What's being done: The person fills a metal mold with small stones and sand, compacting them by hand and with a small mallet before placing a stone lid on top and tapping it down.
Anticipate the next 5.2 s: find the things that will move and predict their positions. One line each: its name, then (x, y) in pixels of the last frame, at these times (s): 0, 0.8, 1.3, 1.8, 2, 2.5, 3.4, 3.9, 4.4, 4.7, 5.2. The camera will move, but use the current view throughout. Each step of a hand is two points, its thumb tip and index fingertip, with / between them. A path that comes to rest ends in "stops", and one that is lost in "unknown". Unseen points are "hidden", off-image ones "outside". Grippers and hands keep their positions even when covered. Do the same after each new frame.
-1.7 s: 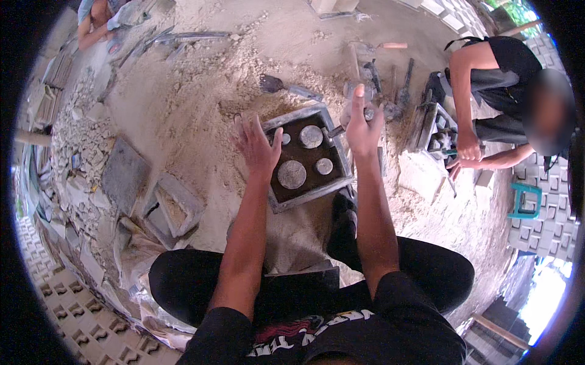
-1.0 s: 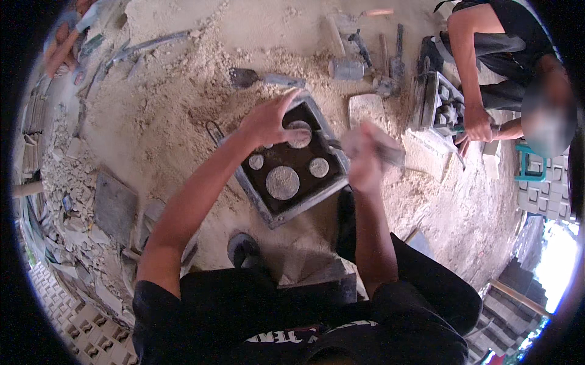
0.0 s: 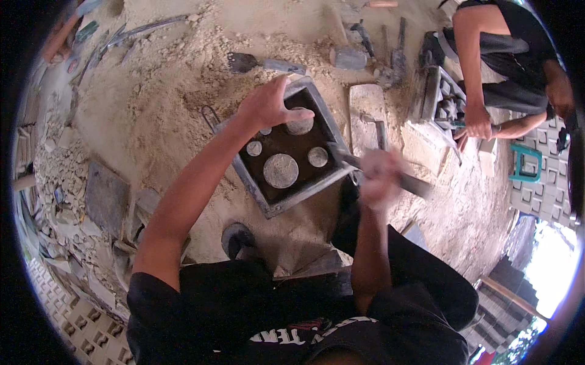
metal tamper with flat head: (379, 171) (334, 144) (332, 159) (317, 157) (327, 159) (320, 151) (315, 135) (308, 129) (335, 150) (352, 173) (360, 187)
left hand: (309, 117)/(288, 80) (303, 114)/(289, 80) (296, 112)/(281, 83) (276, 106)/(276, 93) (278, 111)/(276, 93) (258, 145)/(250, 101) (254, 150)/(246, 104) (261, 133)/(252, 110) (262, 130)/(250, 94) (285, 142)/(274, 97) (286, 168)/(292, 114)
right hand: (387, 148)/(373, 166) (315, 134)/(314, 143) (321, 140)/(318, 156) (300, 140)/(308, 156) (304, 137)/(308, 155) (290, 133)/(291, 149) (306, 114)/(299, 130) (290, 110)/(288, 128) (320, 133)/(317, 153) (339, 156)/(331, 175) (354, 194)/(346, 191)

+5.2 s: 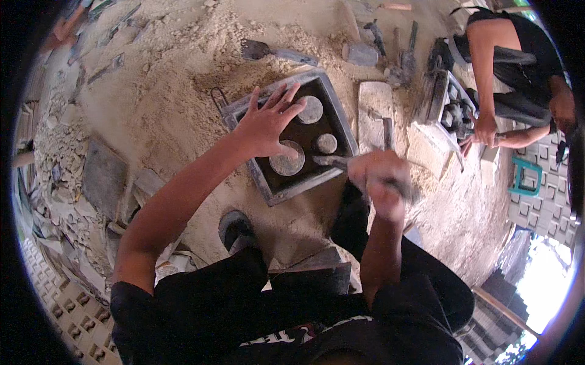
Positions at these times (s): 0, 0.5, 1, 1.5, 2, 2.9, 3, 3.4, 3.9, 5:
metal tamper with flat head: (370, 173) (336, 188) (313, 183) (291, 175) (256, 116) (286, 161) (284, 145) (290, 143) (308, 127) (339, 115)
left hand: (292, 154)/(303, 100) (292, 153)/(303, 98) (289, 138)/(297, 95) (246, 89)/(256, 84) (247, 90)/(256, 95) (250, 92)/(252, 96) (249, 92)/(250, 95) (263, 130)/(257, 88) (265, 131)/(262, 95) (264, 132)/(271, 113)
right hand: (364, 179)/(355, 177) (314, 195)/(326, 199) (303, 167)/(304, 186) (275, 164)/(274, 173) (252, 100)/(252, 117) (270, 131)/(267, 151) (273, 126)/(271, 144) (278, 121)/(280, 132) (310, 90)/(304, 110) (341, 97)/(334, 112)

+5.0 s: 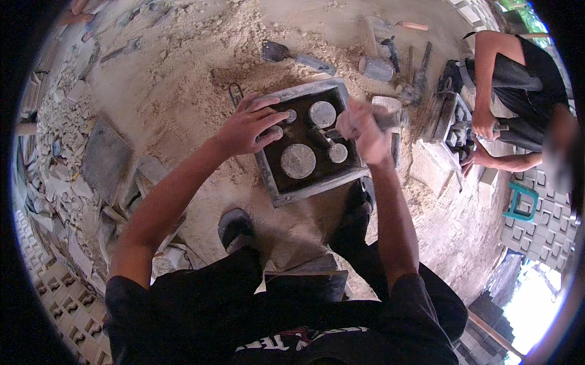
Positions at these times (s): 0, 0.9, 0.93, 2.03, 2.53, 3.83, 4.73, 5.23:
metal tamper with flat head: (358, 126) (364, 137) (359, 133) (359, 152) (329, 122) (305, 133) (335, 127) (337, 139)
left hand: (279, 135)/(287, 116) (278, 137)/(288, 116) (278, 137)/(289, 116) (298, 156)/(295, 111) (292, 150)/(288, 109) (259, 127)/(273, 119) (272, 136)/(277, 122) (270, 134)/(275, 118)
right hand: (362, 109)/(353, 123) (346, 119)/(344, 131) (341, 120)/(340, 132) (351, 127)/(340, 144) (313, 104)/(312, 127) (278, 138)/(292, 141) (310, 118)/(313, 128) (305, 131)/(307, 132)

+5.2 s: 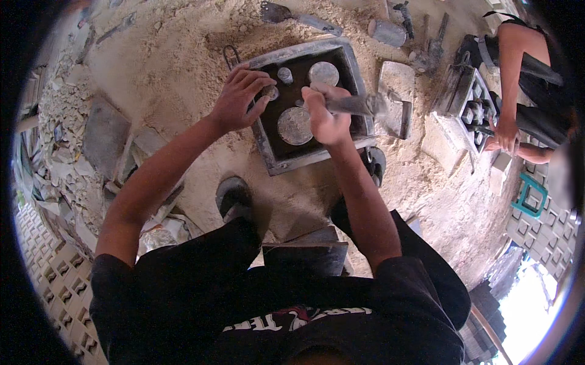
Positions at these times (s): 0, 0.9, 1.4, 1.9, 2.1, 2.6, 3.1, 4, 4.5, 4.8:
metal tamper with flat head: (336, 105) (382, 79) hidden hidden hidden hidden hidden hidden outside (264, 364)
left hand: (266, 100)/(270, 84) (280, 89)/(283, 81) (184, 175)/(242, 7) unknown
right hand: (301, 96)/(303, 98) (363, 54)/(358, 81) unknown

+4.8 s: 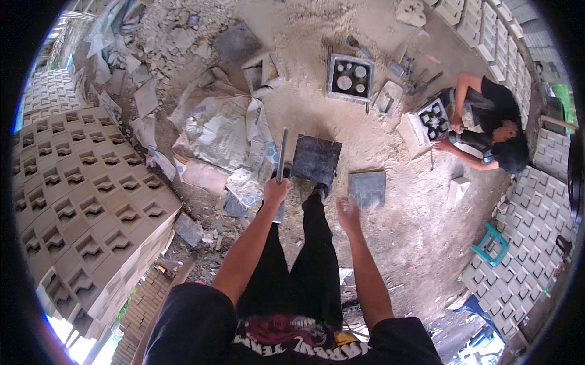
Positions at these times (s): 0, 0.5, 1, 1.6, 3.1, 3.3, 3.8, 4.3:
metal tamper with flat head: (281, 173) (293, 160) (291, 157) (260, 132) (343, 281) (475, 340) hidden hidden
dark square tile: (316, 160) (319, 159) (317, 157) (288, 125) (291, 130) stops
left hand: (287, 177)/(285, 184) (298, 162)/(293, 166) (296, 158)/(292, 160) (267, 130)/(262, 133) (274, 221)/(261, 176) (338, 226)/(271, 70) unknown
right hand: (338, 198)/(342, 199) (332, 168)/(341, 168) (328, 165)/(335, 166) (298, 130)/(305, 128) (520, 335)/outside unknown

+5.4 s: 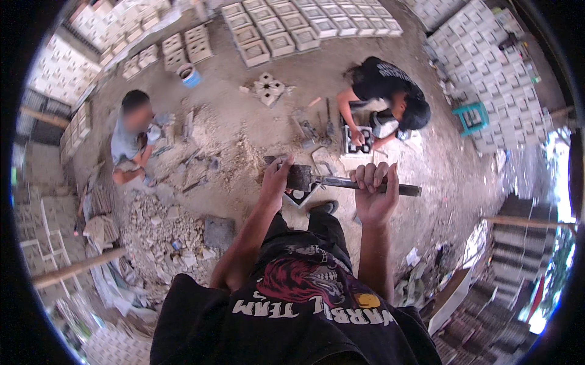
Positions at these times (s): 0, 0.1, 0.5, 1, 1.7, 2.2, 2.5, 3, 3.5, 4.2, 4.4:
metal tamper with flat head: (347, 183) (354, 186) (347, 203) (324, 173) (314, 171) (311, 168) (311, 171) (306, 165) (304, 162) (313, 170) (314, 175)
left hand: (291, 155)/(293, 166) (299, 157)/(300, 169) (301, 173)/(303, 186) (291, 172)/(286, 173) (284, 176)/(281, 172) (283, 162)/(276, 163) (284, 169)/(279, 173) (284, 168)/(277, 171) (285, 168)/(279, 171) (283, 166)/(280, 170) (279, 167)/(277, 171)
right hand: (396, 165)/(380, 183) (402, 172)/(386, 188) (383, 193)/(368, 209) (333, 159)/(333, 171) (311, 160)/(315, 167) (306, 156)/(306, 161) (309, 163)/(310, 169) (301, 159)/(302, 161) (299, 158)/(299, 160) (311, 162)/(310, 166) (310, 166)/(309, 170)

